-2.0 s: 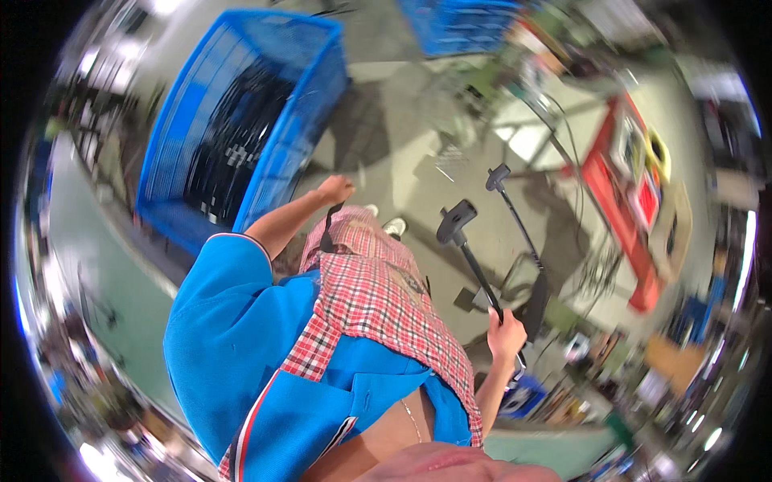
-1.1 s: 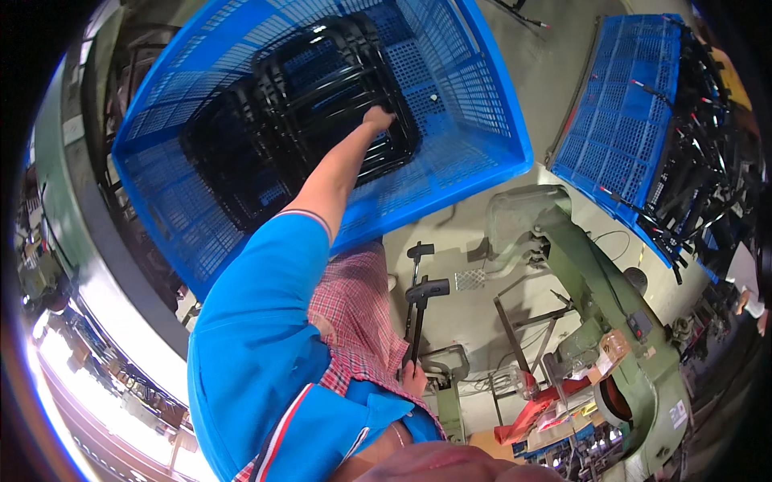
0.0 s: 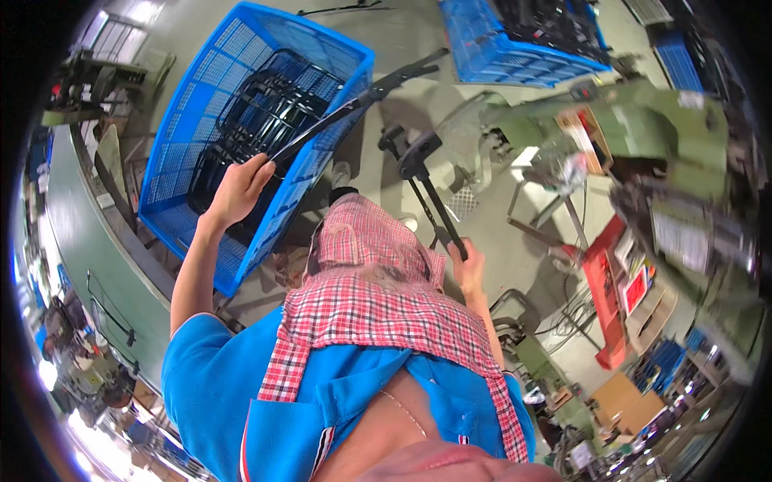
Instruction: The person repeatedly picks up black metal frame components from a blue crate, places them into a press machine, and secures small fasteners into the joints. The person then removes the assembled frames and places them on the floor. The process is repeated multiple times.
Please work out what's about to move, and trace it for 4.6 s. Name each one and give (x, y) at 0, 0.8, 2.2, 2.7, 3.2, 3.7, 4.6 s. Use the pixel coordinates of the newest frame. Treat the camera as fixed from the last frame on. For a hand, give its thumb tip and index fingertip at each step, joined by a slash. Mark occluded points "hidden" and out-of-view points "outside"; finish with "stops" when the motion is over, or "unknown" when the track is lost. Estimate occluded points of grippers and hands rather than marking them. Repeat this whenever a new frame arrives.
black U-shaped tube frame with plastic end brackets: (437, 211) (540, 225) (546, 202) (546, 205) (547, 200) (551, 205) (567, 213)
black metal rack frame with crossbars: (320, 124) (544, 185) (536, 158) (563, 178) (546, 169) (566, 196) (549, 182)
left hand: (272, 164)/(262, 177) (516, 167)/(501, 156) (589, 152)/(588, 148) (586, 170)/(588, 167) (578, 179)/(576, 175) (567, 194)/(570, 185) (570, 185)/(574, 173)
right hand: (452, 244)/(456, 244) (544, 229)/(577, 216) (547, 217)/(572, 202) (545, 218)/(568, 203) (546, 212)/(569, 199) (548, 210)/(572, 195) (565, 228)/(561, 233)

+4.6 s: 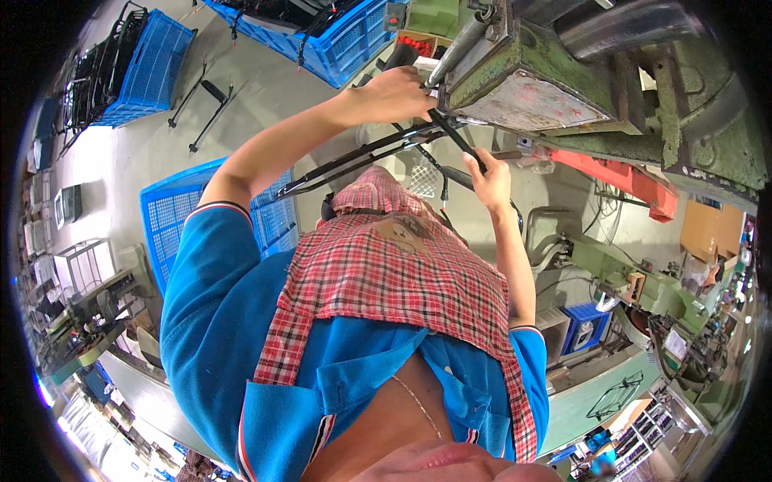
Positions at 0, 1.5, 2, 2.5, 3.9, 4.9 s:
black U-shaped tube frame with plastic end brackets: (454, 142) (458, 162) (456, 161) (454, 153) (451, 156) (581, 311)
black metal rack frame with crossbars: (380, 151) (390, 145) (374, 152) (373, 154) (387, 138) (519, 313)
left hand: (427, 118)/(422, 102) (415, 43)/(416, 48) (402, 28)/(406, 19) (440, 122)/(442, 116) (360, 154)/(364, 141) (501, 276)/(497, 272)
right hand: (465, 156)/(473, 161) (458, 162)/(466, 168) (456, 164)/(463, 165) (463, 162)/(472, 162) (462, 165)/(470, 168) (580, 362)/(589, 363)

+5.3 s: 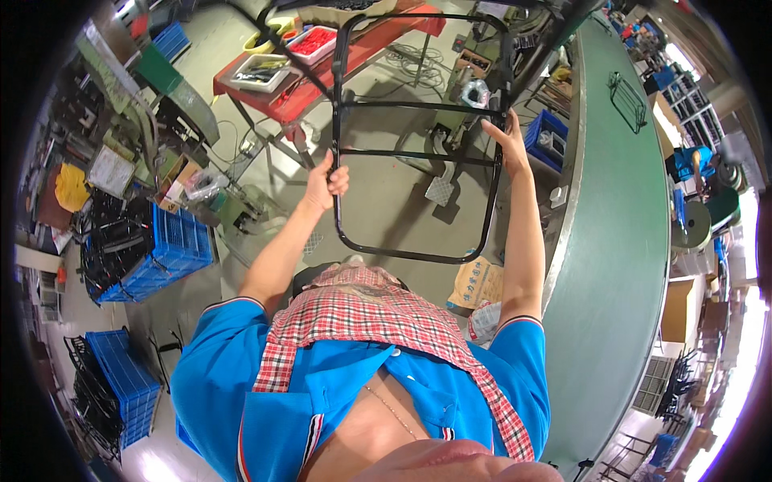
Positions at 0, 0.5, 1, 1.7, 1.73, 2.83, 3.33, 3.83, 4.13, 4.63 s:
black U-shaped tube frame with plastic end brackets: (410, 30) (357, 160) (386, 94) (413, 75) (413, 75) (420, 105) (422, 101) (414, 85) (418, 80) (452, 79)
black metal rack frame with crossbars: (419, 139) (434, 154) (447, 103) (470, 79) (470, 79) (468, 110) (468, 109) (467, 93) (465, 83) (463, 86)
left hand: (328, 152)/(346, 155) (417, 176)/(423, 177) (432, 87)/(440, 77) (454, 63)/(456, 58) (454, 62)/(454, 58) (464, 73)/(464, 75) (465, 71)/(464, 73) (470, 58)/(471, 56) (464, 60)/(460, 64) (472, 70)/(471, 62)
right hand: (483, 123)/(504, 111) (449, 148)/(452, 140) (459, 103)/(459, 93) (478, 84)/(478, 74) (478, 84)/(478, 74) (474, 117)/(477, 108) (470, 114)/(475, 102) (472, 97)/(473, 88) (472, 92)/(472, 84) (473, 90)/(473, 82)

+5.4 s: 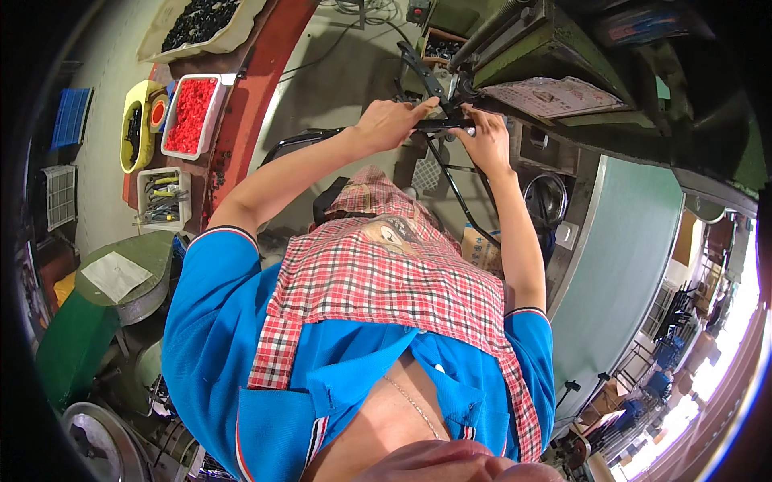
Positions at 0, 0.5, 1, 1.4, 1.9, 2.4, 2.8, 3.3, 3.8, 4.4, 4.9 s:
black U-shaped tube frame with plastic end brackets: (338, 135) (328, 108) (318, 105) (338, 120) (393, 120) (394, 120) (399, 117) (447, 230) (691, 294) (642, 201) (642, 201)
black metal rack frame with crossbars: (449, 139) (462, 160) (462, 156) (467, 158) (466, 156) (466, 154) (470, 154) (504, 274) (665, 355) (645, 204) (645, 204)
left hand: (411, 133)/(437, 98) (416, 109)/(449, 99) (419, 103)/(450, 98) (425, 117)/(438, 99) (405, 115)/(406, 106) (405, 116)/(405, 106) (404, 112)/(403, 102) (423, 224)/(433, 208) (673, 254)/(686, 259) (354, 220)/(354, 209) (318, 209)/(316, 203)
right hand: (453, 129)/(464, 109) (459, 122)/(463, 107) (466, 110)/(469, 102) (466, 116)/(467, 103) (478, 165)/(484, 163) (478, 164)/(485, 163) (481, 164)/(488, 162) (499, 290)/(509, 285) (650, 335)/(662, 337) (457, 122)/(456, 119) (455, 113)/(461, 108)

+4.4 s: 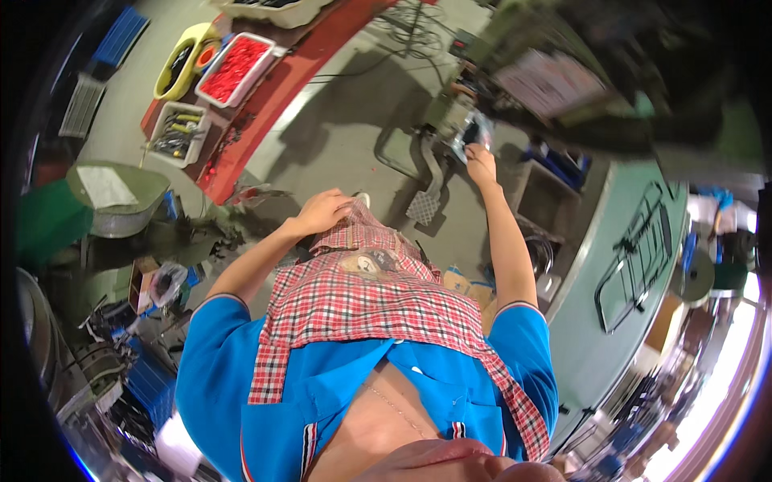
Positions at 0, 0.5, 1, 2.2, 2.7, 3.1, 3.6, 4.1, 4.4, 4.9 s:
left hand: (348, 213)/(352, 203) (319, 193)/(318, 189) (395, 159)/(399, 152) (381, 157)/(382, 156) (280, 190)/(283, 191) (185, 273)/(186, 271) (157, 334)/(159, 333) (176, 322)/(173, 322) (230, 279)/(233, 282) (311, 206)/(309, 211)
right hand: (467, 154)/(468, 152) (468, 151)/(474, 147) (481, 142)/(476, 148) (472, 134)/(473, 135) (463, 141)/(472, 134) (370, 175)/(370, 165) (349, 164)/(349, 157) (362, 189)/(363, 183) (380, 224)/(383, 217) (525, 356)/(530, 358)

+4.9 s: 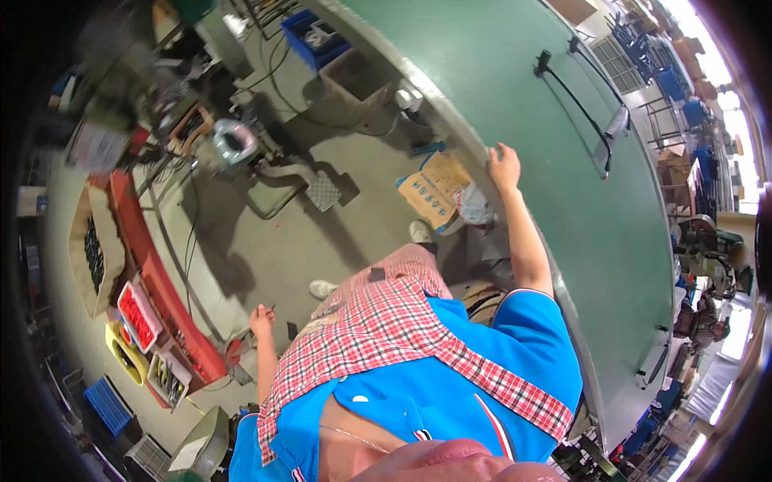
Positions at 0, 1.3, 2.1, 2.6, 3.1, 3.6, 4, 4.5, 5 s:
second black U-shaped tube frame with plastic end brackets: (591, 106) (401, 304) (400, 388) (402, 400) (398, 406) (375, 432) (387, 451) (401, 450) (372, 448)
second black metal rack frame with crossbars: hidden hidden (470, 441) (453, 422) (448, 458) outside outside (425, 459) (386, 468)
left hand: (261, 304)/(267, 308) (416, 366)/(414, 363) (467, 417)/(465, 413) (444, 421)/(449, 414) (444, 456)/(444, 454) outside outside (440, 468)/(442, 471) (404, 453)/(406, 451)
right hand: (490, 150)/(497, 144) (453, 266)/(460, 245) (388, 378)/(392, 364) (395, 394)/(401, 388) (390, 395)/(396, 389) (365, 424)/(366, 417) (369, 465)/(379, 452) (390, 451)/(396, 441) (369, 446)/(372, 437)

